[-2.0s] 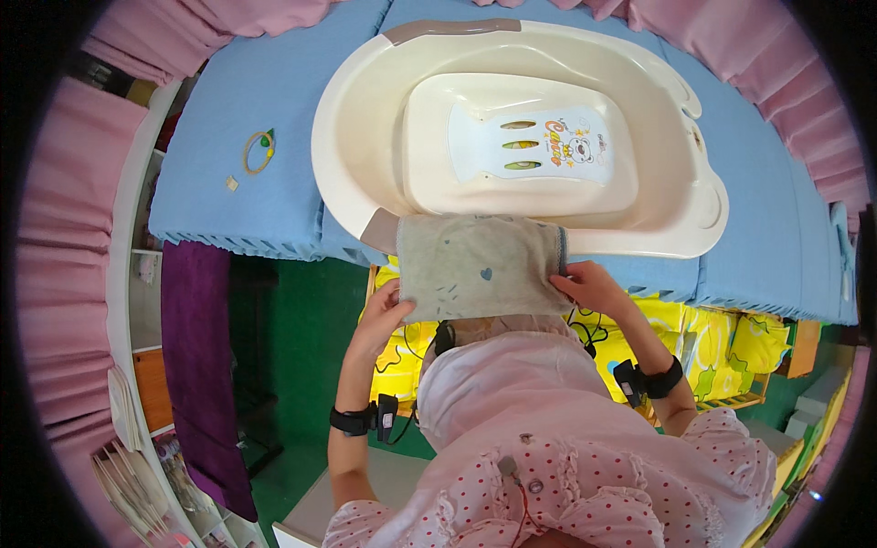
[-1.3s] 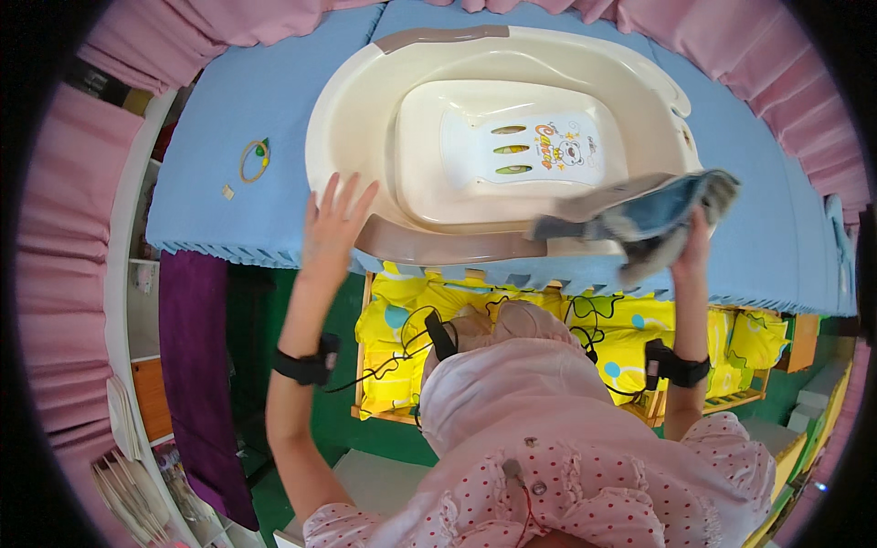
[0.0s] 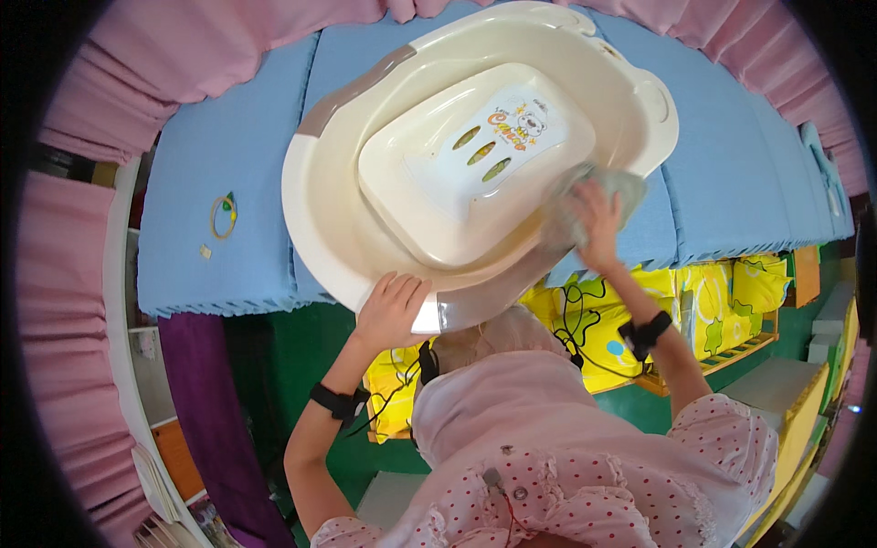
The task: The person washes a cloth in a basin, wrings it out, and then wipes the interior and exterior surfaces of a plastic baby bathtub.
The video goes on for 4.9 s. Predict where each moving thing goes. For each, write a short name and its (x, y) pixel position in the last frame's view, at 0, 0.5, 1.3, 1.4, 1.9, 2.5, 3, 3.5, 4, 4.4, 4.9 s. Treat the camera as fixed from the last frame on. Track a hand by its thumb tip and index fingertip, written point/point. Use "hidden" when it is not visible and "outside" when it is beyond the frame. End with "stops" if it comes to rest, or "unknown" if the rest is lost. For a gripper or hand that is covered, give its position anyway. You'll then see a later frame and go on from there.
cream plastic baby bathtub: (476, 164) (486, 159) (483, 159) (482, 156) (499, 140) (496, 140) (499, 140) (493, 143) stops
grey and blue bear-print cloth: (592, 205) (469, 292) (606, 213) (614, 192) (629, 177) (557, 276) (516, 273) (600, 204) (596, 207) (605, 187) (621, 138)
left hand: (436, 325)/(427, 277) (374, 307)/(367, 263) (330, 253)/(332, 229) (348, 259)/(346, 228) (440, 283)/(446, 249) (436, 285)/(443, 248) (364, 239)/(386, 211) (368, 228)/(380, 212) stops
right hand: (556, 254)/(551, 211) (512, 347)/(481, 343) (611, 203)/(609, 198) (621, 173)/(624, 168) (632, 193)/(643, 169) (492, 311)/(469, 283) (509, 304)/(489, 258) (613, 228)/(602, 191) (604, 231)/(614, 205) (633, 181)/(634, 161) (636, 148)/(637, 133)

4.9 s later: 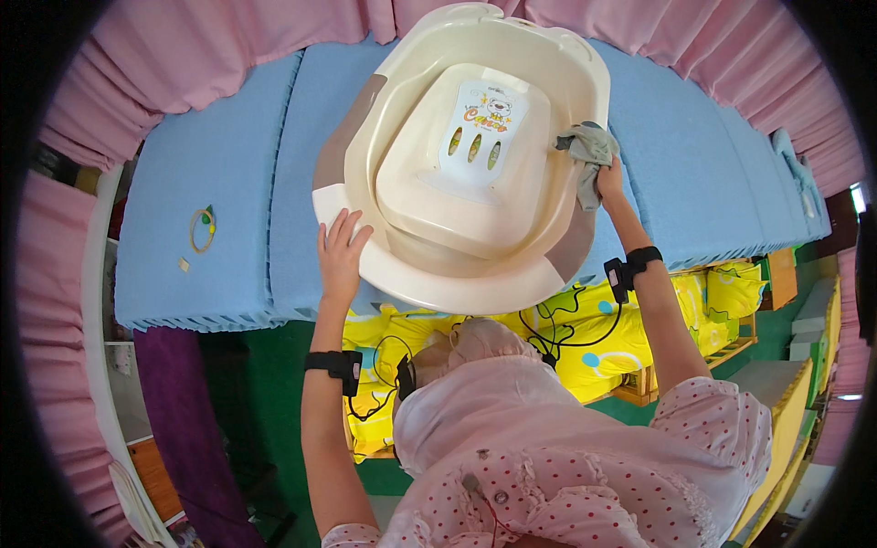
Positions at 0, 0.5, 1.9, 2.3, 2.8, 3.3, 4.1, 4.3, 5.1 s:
cream plastic baby bathtub: (466, 160) (472, 157) (466, 162) (489, 154) (491, 164) (502, 164) (503, 163) (499, 164) (495, 164)
grey and blue bear-print cloth: (589, 153) (591, 199) (577, 223) (614, 211) (623, 208) (554, 277) (607, 245) (634, 198) (596, 244)
left hand: (359, 244)/(368, 230) (357, 245)/(368, 230) (357, 242)/(365, 230) (446, 288)/(445, 253) (461, 306)/(463, 254) (462, 302)/(462, 244) (411, 241)/(414, 224) stops
right hand: (603, 162)/(604, 148) (601, 235)/(605, 212) (572, 239)/(577, 239) (616, 208)/(616, 215) (626, 229)/(642, 232) (526, 309)/(538, 280) (615, 255)/(620, 231) (645, 206)/(645, 206) (587, 268)/(595, 241)

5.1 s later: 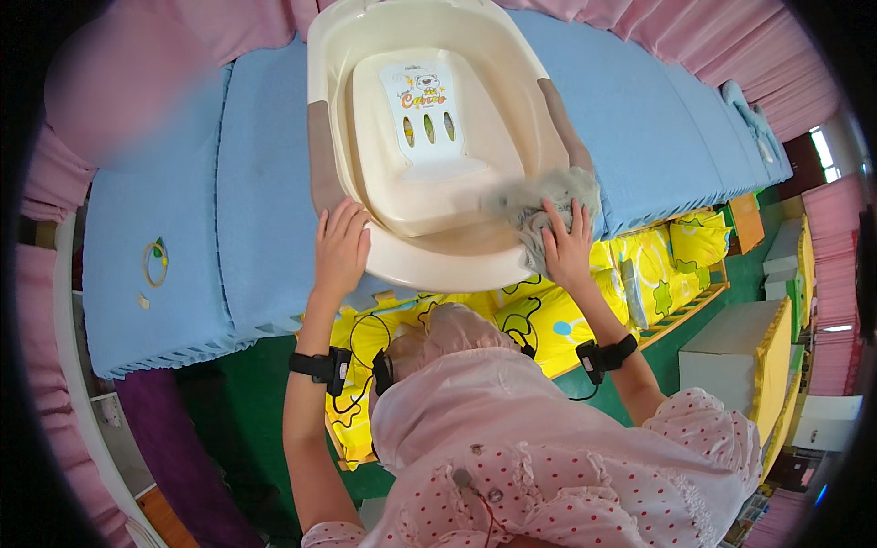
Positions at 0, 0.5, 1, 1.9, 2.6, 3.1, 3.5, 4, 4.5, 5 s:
grey and blue bear-print cloth: (551, 207) (504, 259) (528, 251) (470, 264) (406, 283) (387, 300) (350, 295) (344, 137) (420, 269) (428, 245)
left hand: (364, 232)/(365, 216) (360, 235)/(363, 219) (358, 236)/(362, 220) (352, 220)/(348, 201) (337, 276)/(324, 249) (346, 302)/(345, 294) (222, 275)/(225, 270) (176, 253)/(174, 233) (371, 363)/(371, 350) (351, 308)/(338, 296)
right hand: (545, 232)/(549, 204) (445, 283)/(444, 251) (520, 255)/(507, 231) (449, 314)/(431, 286) (406, 330)/(373, 317) (403, 330)/(400, 306) (484, 240)/(479, 207) (556, 127)/(546, 105) (546, 245)/(538, 241) (513, 203)/(508, 189)

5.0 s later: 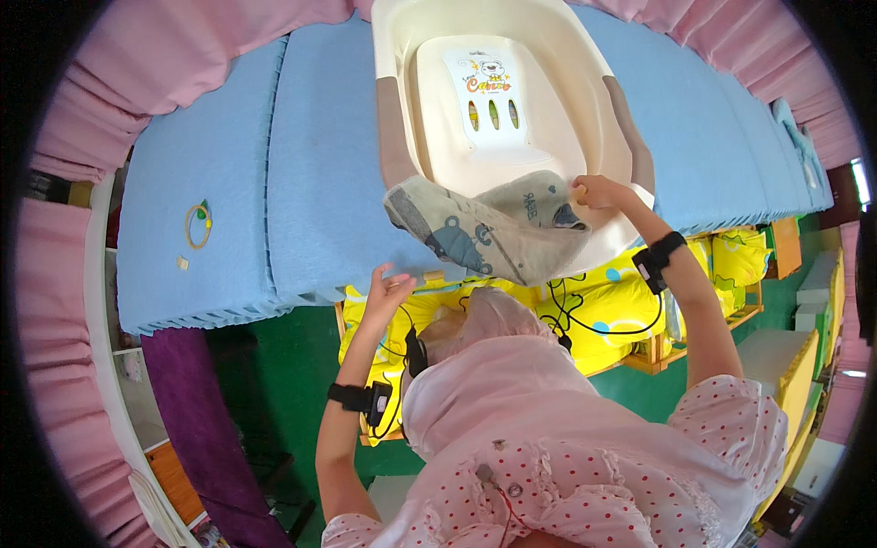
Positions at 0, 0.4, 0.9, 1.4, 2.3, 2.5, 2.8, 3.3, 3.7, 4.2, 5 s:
grey and blue bear-print cloth: (491, 229) (490, 233) (474, 242) (448, 245) (465, 232) (475, 239) (475, 245) (477, 245) (486, 246) (596, 240) (632, 222)
left hand: (412, 279)/(398, 266) (417, 258)/(420, 256) (415, 267)/(417, 256) (402, 280)/(406, 269) (360, 228)/(353, 216) (425, 205)/(416, 192) (428, 207)/(417, 199) (424, 189)/(415, 180) (445, 211)/(430, 192) (544, 283)/(555, 248) (454, 218)/(448, 211)
right hand: (575, 199)/(572, 185) (560, 206)/(566, 206) (491, 144)/(487, 154) (483, 212)/(475, 189) (526, 278)/(527, 256) (533, 273)/(541, 248) (535, 279)/(537, 259) (543, 268)/(547, 248) (552, 275)/(550, 265) (627, 204)/(625, 188) (662, 213)/(657, 210)

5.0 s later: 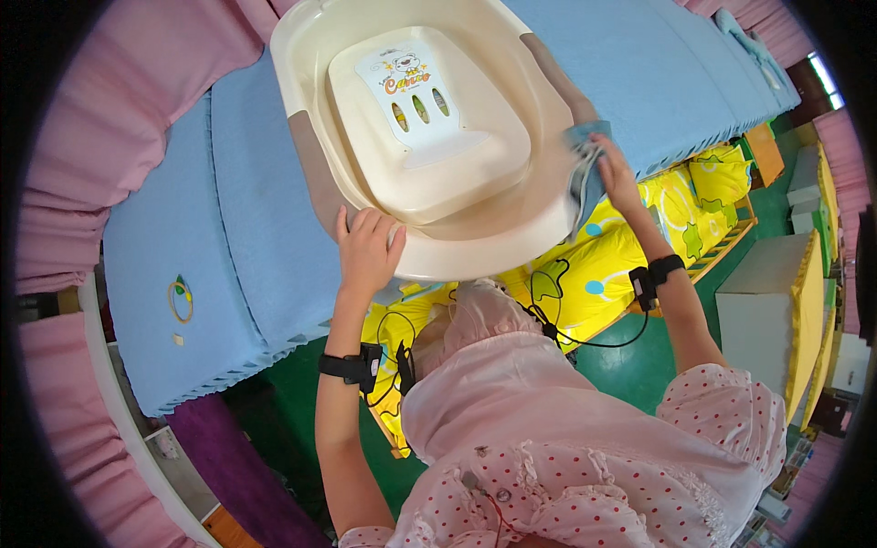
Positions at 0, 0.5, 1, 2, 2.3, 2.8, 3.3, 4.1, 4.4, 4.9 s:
cream plastic baby bathtub: (430, 127) (431, 127) (433, 126) (441, 117) (429, 119) (434, 106) (444, 101) (437, 104) (442, 96) (444, 95)
grey and blue bear-print cloth: (588, 174) (670, 170) (582, 136) (610, 247) (640, 255) (607, 178) (625, 123) (583, 60) (600, 78) (601, 211)
right hand: (616, 157)/(611, 155) (705, 160)/(684, 141) (569, 154)/(575, 146) (607, 246)/(607, 256) (636, 210)/(627, 224) (620, 124)/(609, 128) (625, 132)/(621, 122) (586, 62)/(578, 51) (597, 102)/(588, 91) (592, 242)/(587, 234)

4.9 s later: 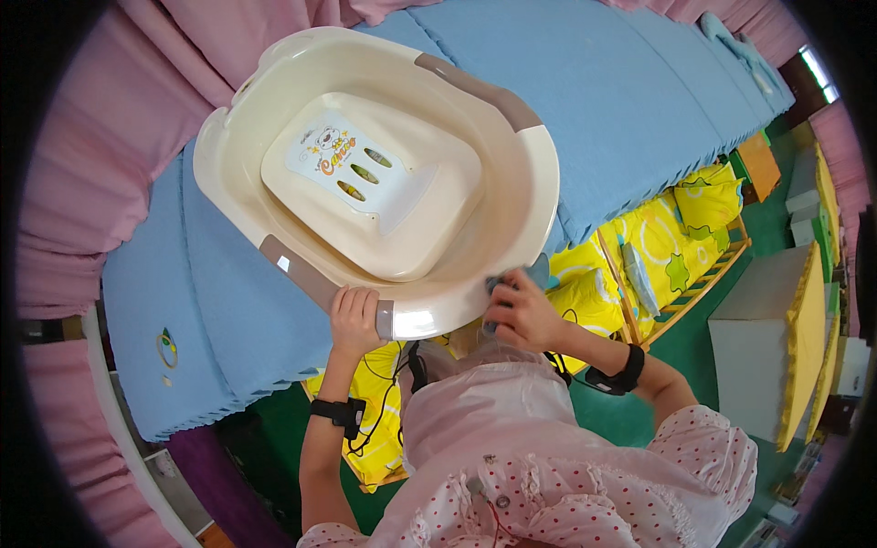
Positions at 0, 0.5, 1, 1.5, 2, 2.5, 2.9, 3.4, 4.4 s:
cream plastic baby bathtub: (374, 184) (368, 190) (368, 190) (372, 190) (374, 190) (365, 199) stops
grey and blue bear-print cloth: (515, 288) (527, 199) (514, 252) (512, 292) (574, 312) (537, 307) (487, 303) (503, 304) (501, 341)
left hand: (387, 322)/(376, 294) (384, 325)/(376, 295) (387, 324)/(375, 297) (381, 324)/(373, 296) (376, 335)/(365, 291) (519, 319)/(499, 259) (495, 312)/(495, 281) (465, 305)/(471, 273) (452, 360)/(484, 294)
right hand: (505, 318)/(501, 310) (502, 213)/(503, 201) (492, 279)/(492, 260) (514, 354)/(507, 340) (591, 264)/(571, 272) (579, 258)/(537, 253) (550, 313)/(559, 265) (577, 333)/(592, 319) (539, 297)/(542, 283)

